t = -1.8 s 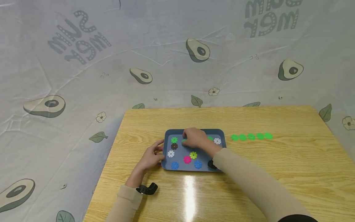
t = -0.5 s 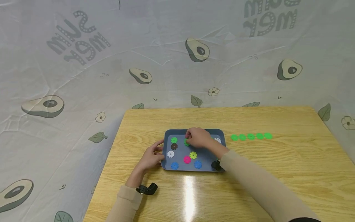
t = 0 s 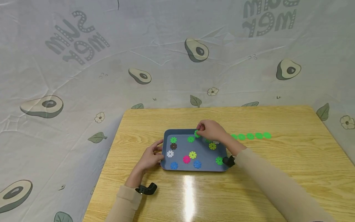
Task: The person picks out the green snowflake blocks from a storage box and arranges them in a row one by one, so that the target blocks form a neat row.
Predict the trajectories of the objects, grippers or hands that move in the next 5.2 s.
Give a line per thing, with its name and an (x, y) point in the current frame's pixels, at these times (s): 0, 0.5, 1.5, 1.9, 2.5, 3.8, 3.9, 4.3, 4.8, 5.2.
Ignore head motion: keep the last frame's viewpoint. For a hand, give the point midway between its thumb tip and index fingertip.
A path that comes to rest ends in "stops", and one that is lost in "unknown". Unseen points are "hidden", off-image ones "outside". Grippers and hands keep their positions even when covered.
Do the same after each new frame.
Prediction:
green snowflake block: (197, 134) (218, 126) (262, 128) (271, 132) (276, 135) hidden hidden (275, 135) stops
right hand: (201, 132) (223, 124) (267, 126) (277, 129) (281, 133) (265, 128) (261, 127) (246, 126) (230, 128) (217, 130)

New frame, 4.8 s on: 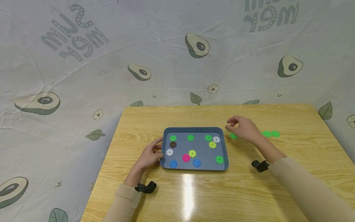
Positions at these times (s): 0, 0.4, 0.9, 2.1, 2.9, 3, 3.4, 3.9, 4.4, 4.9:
green snowflake block: (190, 138) (190, 138) (190, 138) (190, 137) (190, 137) (190, 137) (190, 136) (197, 130) (214, 122) (235, 119)
right hand: (230, 125) (218, 128) (207, 131) (194, 136) (194, 137) (194, 137) (194, 134) (202, 129) (219, 121) (240, 118)

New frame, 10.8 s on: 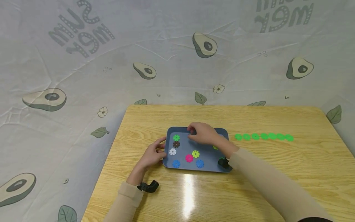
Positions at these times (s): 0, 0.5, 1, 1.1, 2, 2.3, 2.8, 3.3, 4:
green snowflake block: (176, 138) (176, 138) (176, 138) (176, 138) (175, 138) (175, 138) (177, 136) (188, 130) (206, 122)
right hand: (192, 134) (183, 135) (180, 136) (179, 136) (180, 140) (179, 138) (181, 135) (192, 129) (210, 121)

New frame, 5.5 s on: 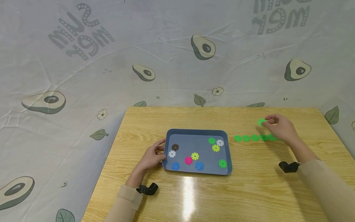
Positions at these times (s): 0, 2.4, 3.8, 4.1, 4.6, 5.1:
green snowflake block: (262, 123) hidden (298, 138) stops

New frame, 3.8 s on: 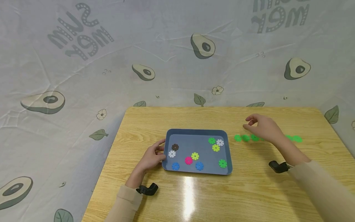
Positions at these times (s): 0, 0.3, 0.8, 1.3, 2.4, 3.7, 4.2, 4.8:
green snowflake block: (212, 141) (212, 141) (212, 141) (212, 141) (210, 140) (214, 135) (233, 121) (272, 117)
right hand: (247, 124) (235, 126) (219, 132) (213, 138) (215, 140) (217, 135) (234, 121) (273, 116)

